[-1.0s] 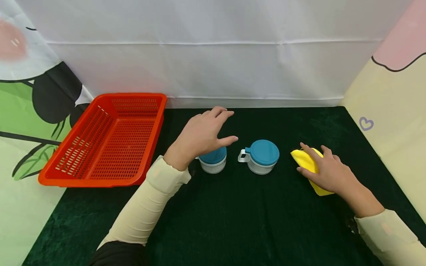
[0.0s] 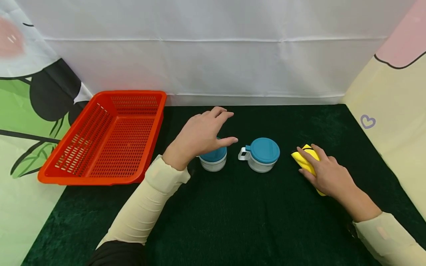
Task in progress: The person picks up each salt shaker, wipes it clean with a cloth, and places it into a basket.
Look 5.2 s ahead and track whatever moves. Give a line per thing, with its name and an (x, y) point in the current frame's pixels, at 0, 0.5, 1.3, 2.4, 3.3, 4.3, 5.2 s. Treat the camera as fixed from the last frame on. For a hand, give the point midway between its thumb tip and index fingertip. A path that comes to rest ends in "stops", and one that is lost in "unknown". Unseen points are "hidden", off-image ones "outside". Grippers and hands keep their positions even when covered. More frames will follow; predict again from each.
yellow cloth with black trim: (308, 161) (307, 163) (316, 155) (332, 147) (332, 143) (327, 134) (299, 125)
salt shaker with blue lid and white handle: (263, 154) (263, 154) (263, 154) (262, 155) (270, 153) (260, 113) (265, 113)
left hand: (229, 127) (230, 128) (234, 133) (242, 153) (250, 147) (233, 110) (238, 112)
right hand: (292, 158) (293, 159) (303, 152) (315, 134) (313, 130) (309, 121) (285, 110)

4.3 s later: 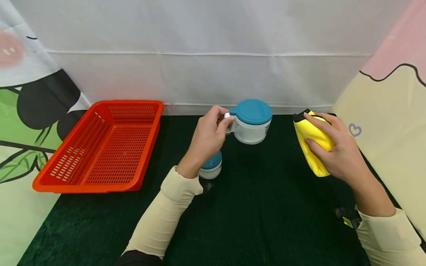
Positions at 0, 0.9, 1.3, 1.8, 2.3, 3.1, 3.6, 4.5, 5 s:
yellow cloth with black trim: (311, 140) (283, 131) (281, 133) (281, 136) (280, 138) (277, 143) (274, 141) (272, 133) (262, 134)
left hand: (226, 118) (231, 120) (231, 121) (229, 126) (227, 127) (226, 124) stops
right hand: (298, 129) (275, 118) (272, 123) (274, 122) (274, 124) (267, 133) (261, 138) (255, 137) (248, 141)

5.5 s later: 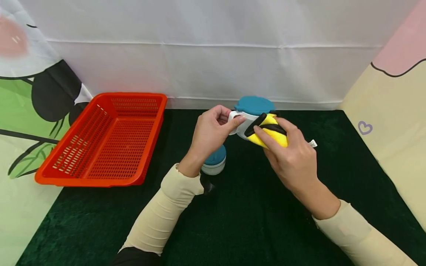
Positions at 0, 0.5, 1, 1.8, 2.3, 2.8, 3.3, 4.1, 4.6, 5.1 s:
yellow cloth with black trim: (268, 131) (261, 147) (281, 136) (285, 126) (270, 129) (280, 136) (282, 124) (290, 143) (291, 146) (292, 151)
salt shaker with blue lid and white handle: (252, 115) (254, 117) (259, 115) (258, 113) (256, 109) (259, 111) (258, 111) (261, 133) (259, 131) (258, 137)
left hand: (233, 120) (232, 117) (235, 120) (236, 120) (235, 118) (234, 117) (238, 120) (231, 135) (229, 135) (227, 138)
right hand: (252, 139) (246, 150) (274, 123) (275, 117) (257, 130) (275, 123) (269, 118) (279, 120) (274, 124) (273, 127)

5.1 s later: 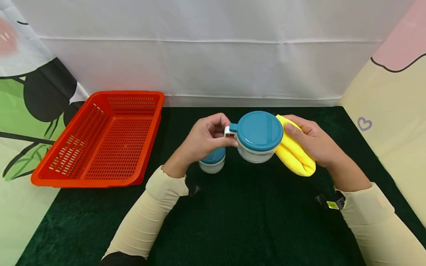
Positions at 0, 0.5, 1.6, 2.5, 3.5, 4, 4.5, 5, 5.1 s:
yellow cloth with black trim: (293, 149) (295, 153) (293, 149) (291, 144) (288, 144) (282, 143) (291, 143) (286, 147) (285, 149)
salt shaker with blue lid and white handle: (258, 136) (260, 142) (264, 158) (269, 167) (265, 165) (265, 165) (257, 148) (263, 153) (259, 148)
left hand: (227, 137) (228, 143) (233, 156) (237, 163) (235, 160) (234, 158) (228, 147) (232, 149) (230, 146)
right hand: (273, 125) (270, 131) (266, 133) (264, 133) (260, 136) (257, 134) (272, 124) (260, 127) (265, 126)

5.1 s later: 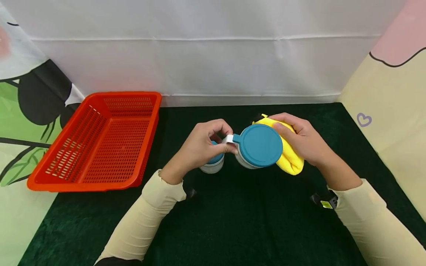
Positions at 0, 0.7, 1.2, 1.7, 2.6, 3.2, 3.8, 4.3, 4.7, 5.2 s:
yellow cloth with black trim: (284, 147) (281, 135) (284, 130) (286, 145) (289, 137) (279, 130) (288, 123) (280, 131) (288, 120) (284, 119)
salt shaker with blue lid and white handle: (258, 146) (262, 146) (254, 134) (257, 139) (255, 129) (244, 121) (253, 128) (246, 125) (257, 133) (256, 132)
left hand: (229, 145) (233, 144) (226, 136) (227, 136) (228, 133) (221, 126) (225, 130) (223, 129) (228, 134) (229, 134)
right hand: (264, 124) (255, 119) (266, 110) (256, 121) (275, 113) (264, 121) (270, 114) (265, 127) (267, 116) (267, 118)

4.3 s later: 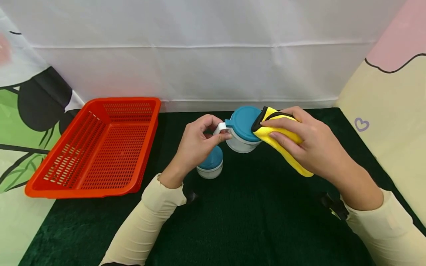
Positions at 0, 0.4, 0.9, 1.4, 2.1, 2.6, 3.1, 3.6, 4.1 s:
yellow cloth with black trim: (278, 135) (285, 125) (282, 123) (280, 124) (269, 131) (263, 131) (260, 130) (260, 130) (282, 131)
salt shaker with blue lid and white handle: (244, 129) (255, 137) (254, 137) (252, 136) (247, 136) (248, 144) (247, 143) (247, 144) (255, 139)
left hand: (221, 133) (227, 138) (227, 138) (227, 138) (228, 139) (232, 142) stops
right hand: (263, 131) (265, 120) (264, 123) (264, 126) (258, 134) (253, 134) (250, 135) (249, 136) (261, 118)

